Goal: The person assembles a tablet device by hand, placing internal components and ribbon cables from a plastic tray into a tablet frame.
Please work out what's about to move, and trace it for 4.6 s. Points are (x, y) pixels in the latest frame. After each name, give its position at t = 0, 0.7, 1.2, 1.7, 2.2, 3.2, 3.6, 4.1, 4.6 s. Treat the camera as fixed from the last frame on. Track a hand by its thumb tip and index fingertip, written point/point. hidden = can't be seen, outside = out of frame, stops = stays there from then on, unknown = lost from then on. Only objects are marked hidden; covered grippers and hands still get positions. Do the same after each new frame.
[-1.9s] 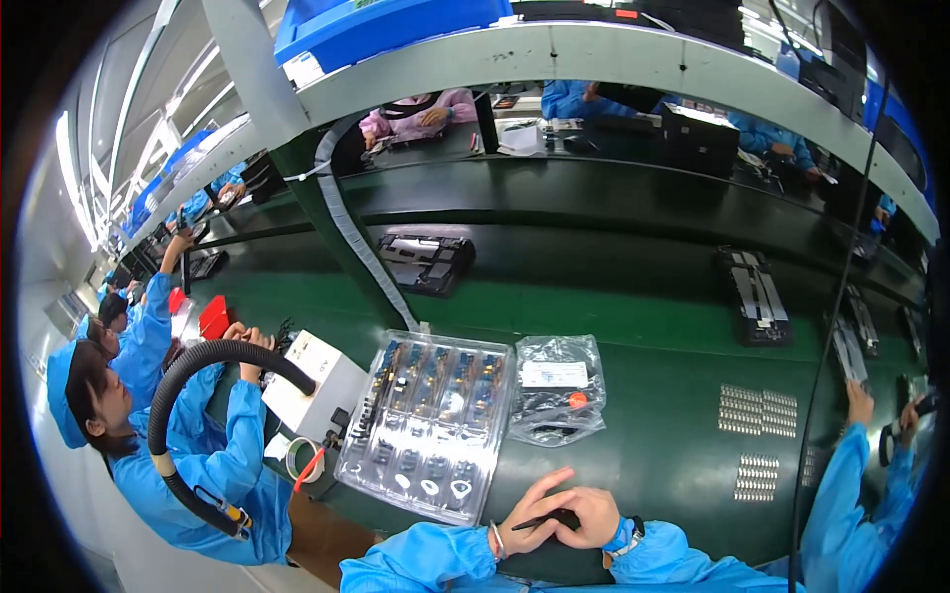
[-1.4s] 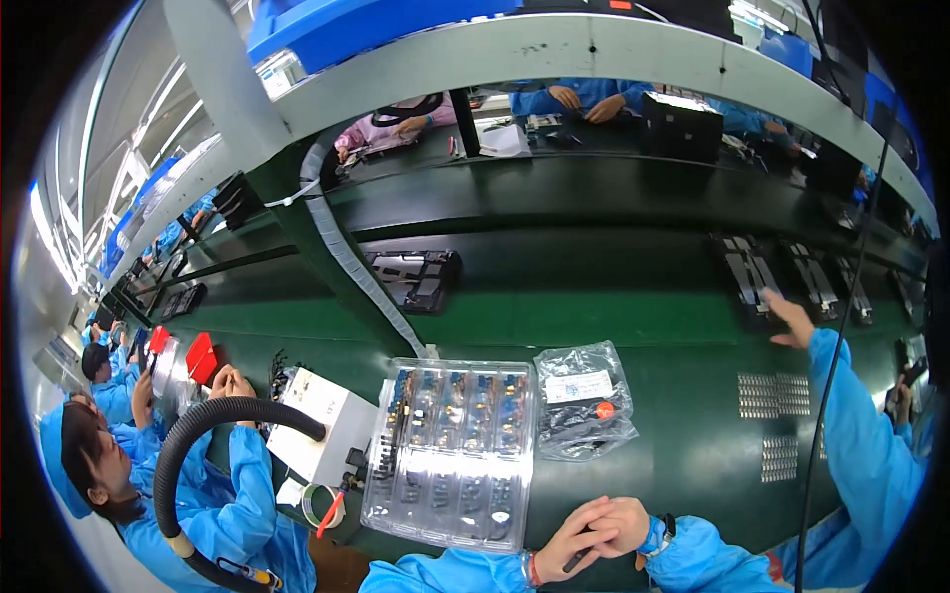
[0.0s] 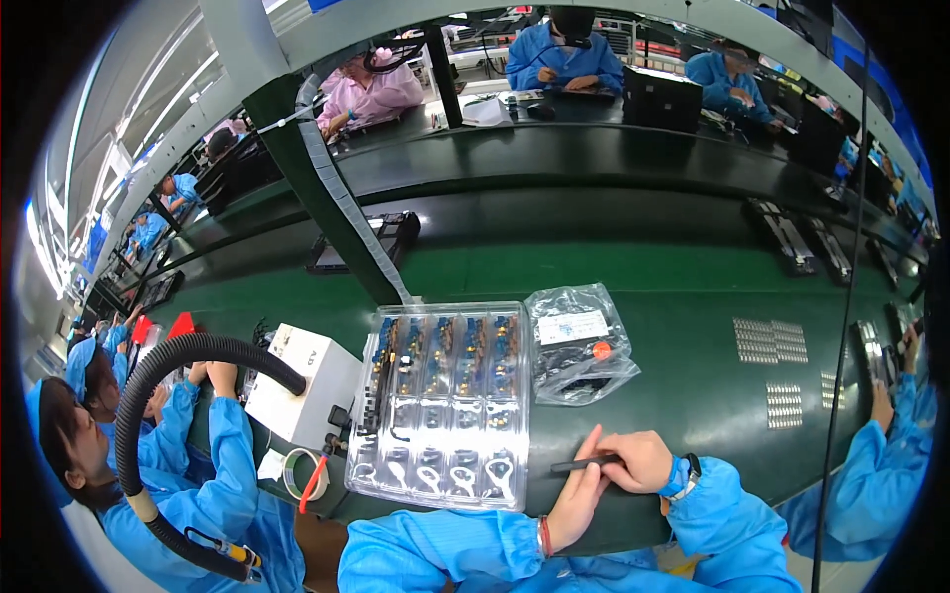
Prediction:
black tweezers: (585, 463) (578, 472) (574, 471) stops
left hand: (592, 462)/(595, 430) (592, 461)/(596, 433) (592, 460)/(604, 434) (594, 461)/(610, 439) stops
right hand: (600, 473)/(595, 453) (600, 475)/(592, 458) (599, 477)/(594, 458) (602, 479)/(598, 463) stops

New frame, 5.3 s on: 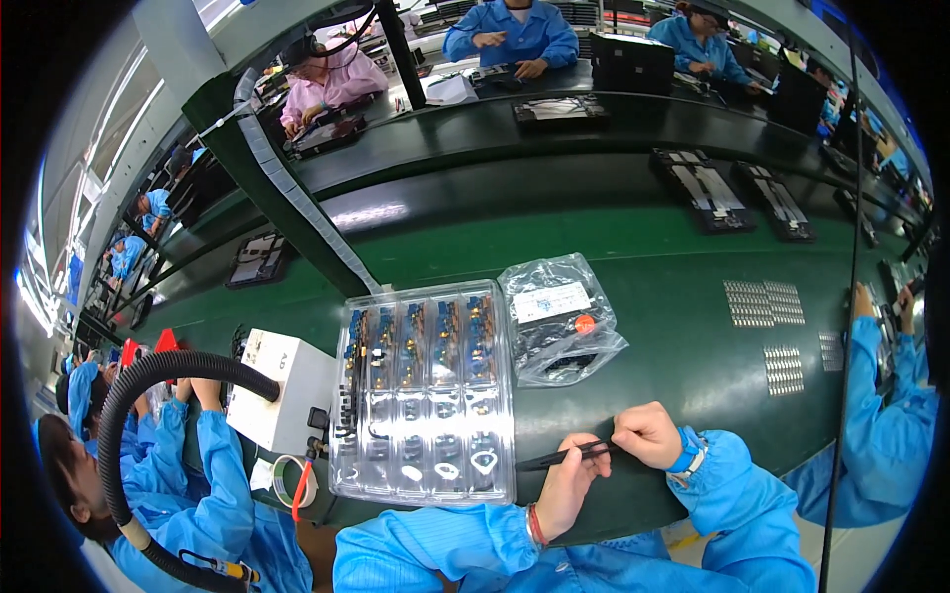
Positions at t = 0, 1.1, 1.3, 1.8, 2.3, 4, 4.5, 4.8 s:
black tweezers: (564, 457) (570, 472) (571, 472) (577, 470) (580, 468) (593, 460) (578, 461) (581, 462)
left hand: (567, 446)/(596, 439) (586, 452)/(596, 478) (587, 452)/(597, 478) (580, 452)/(589, 488) (590, 456)/(592, 485) (600, 455)/(596, 482) (581, 447)/(592, 481) (580, 451)/(594, 484)
right hand: (610, 437)/(620, 444) (611, 430)/(630, 439) (610, 434)/(630, 440) (615, 431)/(633, 441) (619, 429)/(634, 439) (625, 400)/(637, 423) (615, 417)/(625, 437) (613, 419)/(622, 438)

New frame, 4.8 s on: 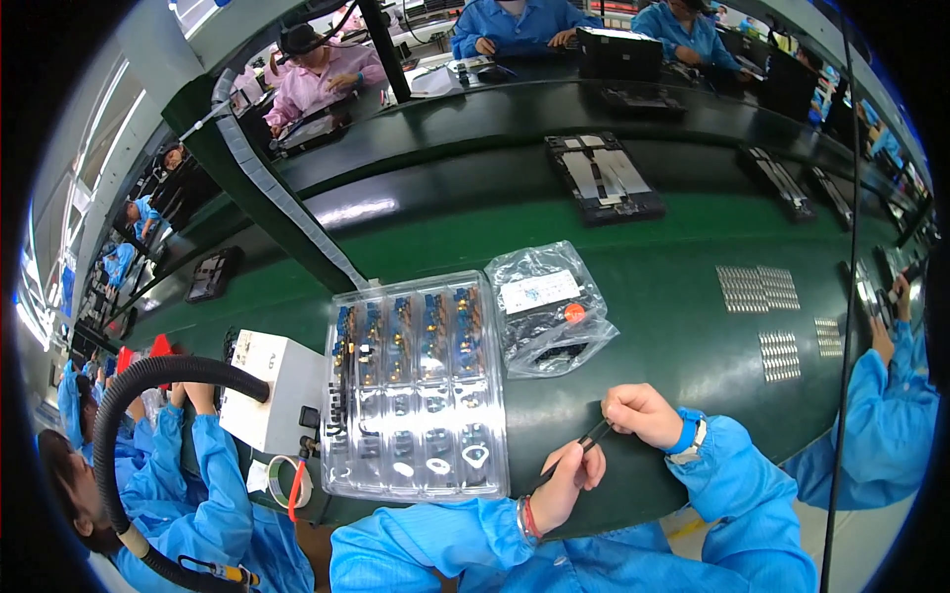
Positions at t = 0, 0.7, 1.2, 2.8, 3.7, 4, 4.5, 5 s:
black tweezers: (574, 452) (587, 379) (592, 384) (591, 391) (579, 407) stops
left hand: (573, 441)/(588, 474) (337, 529)/(433, 540) (347, 537)/(417, 516) unknown
right hand: (606, 408)/(616, 427) (634, 339)/(636, 361) (640, 341)/(636, 359) (640, 345)/(634, 363) (619, 365)/(632, 387) stops

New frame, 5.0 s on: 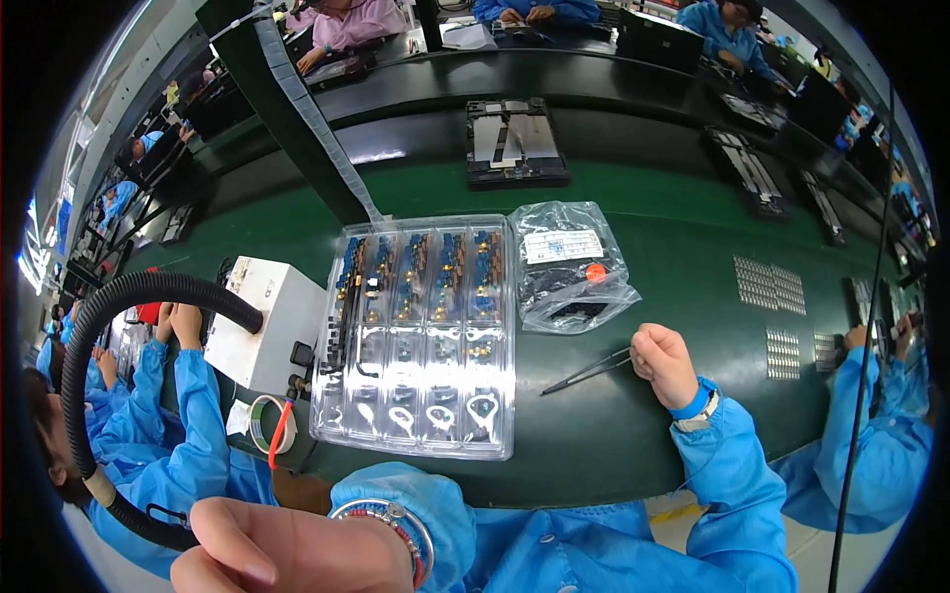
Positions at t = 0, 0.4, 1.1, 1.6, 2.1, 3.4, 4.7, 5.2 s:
black tweezers: (589, 372) (590, 371) (592, 370) (587, 367) (611, 406) (619, 388) (609, 404) (606, 406)
right hand: (637, 333)/(645, 356) (636, 331)/(644, 355) (634, 332)/(643, 356) (636, 329)/(639, 351) (648, 336)/(653, 361) (629, 352)/(626, 367) (604, 402)/(597, 396) unknown

